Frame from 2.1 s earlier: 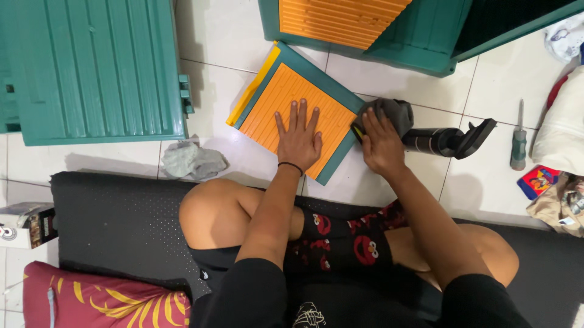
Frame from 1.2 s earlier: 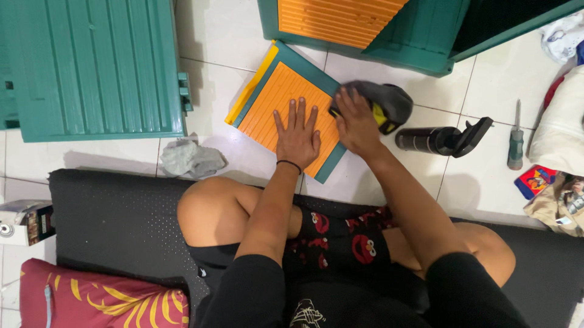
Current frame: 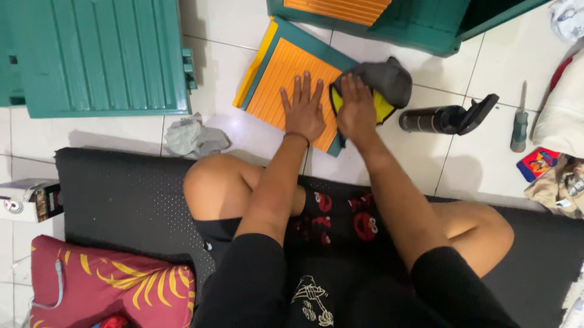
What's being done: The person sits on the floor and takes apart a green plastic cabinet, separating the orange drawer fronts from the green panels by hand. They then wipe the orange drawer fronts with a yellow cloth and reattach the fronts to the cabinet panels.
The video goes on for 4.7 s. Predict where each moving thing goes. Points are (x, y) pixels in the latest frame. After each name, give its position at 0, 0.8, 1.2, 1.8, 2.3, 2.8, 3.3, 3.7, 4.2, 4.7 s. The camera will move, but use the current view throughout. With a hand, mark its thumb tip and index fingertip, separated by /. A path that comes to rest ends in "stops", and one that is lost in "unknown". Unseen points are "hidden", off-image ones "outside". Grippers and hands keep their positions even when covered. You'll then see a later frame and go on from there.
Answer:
orange and green drawer front: (299, 87) (310, 88) (310, 87) (315, 86) (313, 88) (316, 89) stops
yellow and grey cloth: (374, 91) (359, 120) (356, 131) (363, 117) (361, 122) (362, 122) (362, 121) (363, 123) (361, 128) (404, 137)
left hand: (320, 110)/(321, 78) (304, 149)/(304, 85) (306, 150)/(304, 86) (313, 145)/(308, 84) stops
right hand: (342, 107)/(340, 75) (343, 134)/(332, 115) (329, 163)/(321, 151) (344, 144)/(334, 127) (340, 152)/(336, 145) (336, 146)/(333, 138) (338, 139)/(335, 134) (338, 143)/(334, 136) (337, 158)/(334, 153) (440, 153)/(442, 148)

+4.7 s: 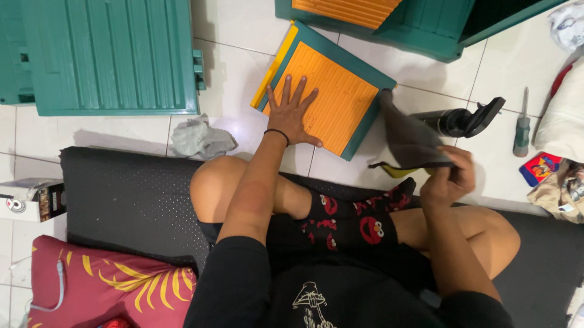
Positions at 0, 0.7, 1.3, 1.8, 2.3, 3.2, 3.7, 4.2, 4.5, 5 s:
yellow and grey cloth: (409, 141) (386, 110) (390, 111) (390, 111) (388, 110) (389, 104) (381, 124) (371, 123) (369, 124) (370, 127)
right hand: (446, 156)/(447, 152) (366, 114)/(363, 95) (361, 119)/(371, 95) (368, 120)/(368, 90) (362, 113)/(366, 84) (360, 120)/(360, 85) (382, 137)/(381, 130) (348, 143)/(341, 135) (353, 134)/(346, 124) (354, 147)/(342, 128)

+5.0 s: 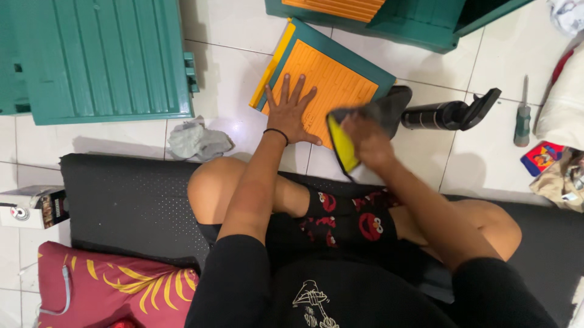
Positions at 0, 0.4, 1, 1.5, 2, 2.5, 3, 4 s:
yellow and grey cloth: (367, 122) (366, 129) (368, 127) (372, 96) (368, 113) (369, 123) stops
right hand: (352, 142)/(339, 124) (338, 159)/(330, 138) (329, 157)/(331, 135) (355, 102)/(357, 74) (348, 115)/(356, 85) (330, 154)/(341, 125) (341, 119)/(353, 91) (346, 119)/(367, 94)

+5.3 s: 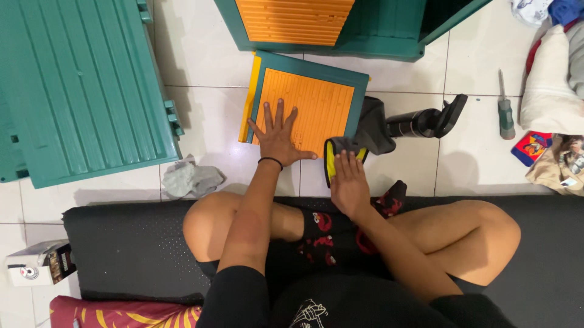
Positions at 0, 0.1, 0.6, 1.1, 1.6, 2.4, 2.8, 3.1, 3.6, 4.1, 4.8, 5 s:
yellow and grey cloth: (361, 139) (360, 138) (354, 117) (354, 116) (356, 121) (354, 120) (351, 143) (352, 139) (353, 146) (352, 145) (345, 116) (346, 141)
left hand: (316, 161)/(294, 109) (316, 161)/(294, 108) (314, 161)/(296, 109) (316, 163)/(298, 110) (316, 163)/(298, 111) (304, 168)/(299, 110) (303, 168)/(299, 110) (304, 168)/(300, 110) (305, 167)/(301, 107) (304, 167)/(300, 108) (303, 165)/(300, 109) (299, 148)/(301, 106)
right hand: (334, 172)/(339, 149) (330, 168)/(336, 145) (324, 120)/(332, 99) (328, 113)/(336, 96) (331, 116)/(336, 93) (335, 111)/(334, 85) (317, 156)/(317, 132) (319, 140)/(321, 117) (320, 172)/(314, 149) (321, 164)/(316, 140) (298, 115)/(313, 84) (298, 154)/(305, 123)

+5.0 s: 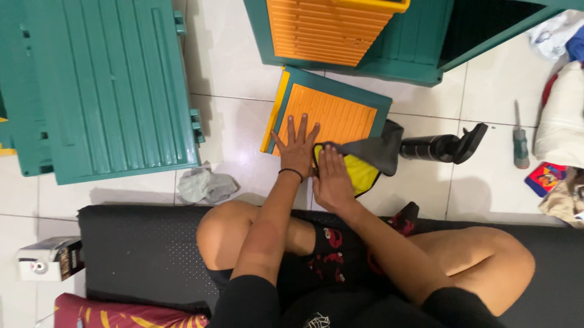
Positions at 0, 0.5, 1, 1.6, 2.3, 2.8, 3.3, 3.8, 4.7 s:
orange and green drawer front: (325, 124) (326, 125) (329, 123) (330, 133) (337, 146) (340, 147) (343, 147) (346, 148) (348, 147)
yellow and grey cloth: (361, 159) (364, 134) (355, 144) (341, 135) (349, 156) (346, 154) (351, 151) (355, 156) (355, 164)
left hand: (312, 162)/(318, 122) (317, 182)/(318, 124) (281, 142)/(266, 122) (276, 146)/(273, 123) (280, 143)/(283, 122) (280, 140)/(289, 123) (285, 142)/(292, 123) stops
right hand: (312, 169)/(322, 139) (329, 135)/(322, 111) (323, 157)/(313, 140) (295, 139)/(289, 109) (310, 148)/(303, 135) (320, 139)/(311, 130) (329, 150)/(317, 137) (332, 148)/(323, 138) (320, 180)/(312, 168)

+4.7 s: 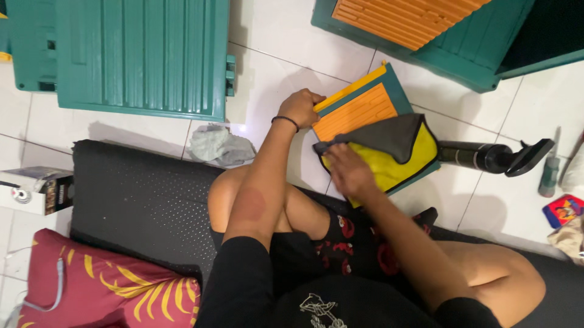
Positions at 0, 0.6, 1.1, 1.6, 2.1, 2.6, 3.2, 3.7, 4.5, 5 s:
orange and green drawer front: (375, 136) (375, 137) (377, 138) (377, 140) (377, 141) (377, 143) (382, 139) (381, 141) (390, 143) (392, 144)
yellow and grey cloth: (381, 155) (386, 155) (391, 153) (389, 155) (392, 155) (395, 145) (405, 129) (395, 136) (406, 138) (387, 123)
left hand: (315, 118)/(326, 98) (314, 121)/(324, 100) (318, 121)/(327, 101) (318, 121)/(328, 102) (318, 121)/(327, 103) (317, 123)/(325, 104) (321, 123)/(330, 104) (323, 124)/(330, 104) (326, 129)/(335, 115) (330, 123)/(320, 121)
right hand: (339, 164)/(334, 150) (351, 158)/(350, 142) (355, 147)/(351, 139) (352, 156)/(346, 142) (371, 160)/(365, 140) (371, 140)/(370, 120) (373, 120)/(377, 99) (348, 125)/(350, 100) (379, 121)/(380, 105) (346, 102)/(341, 97)

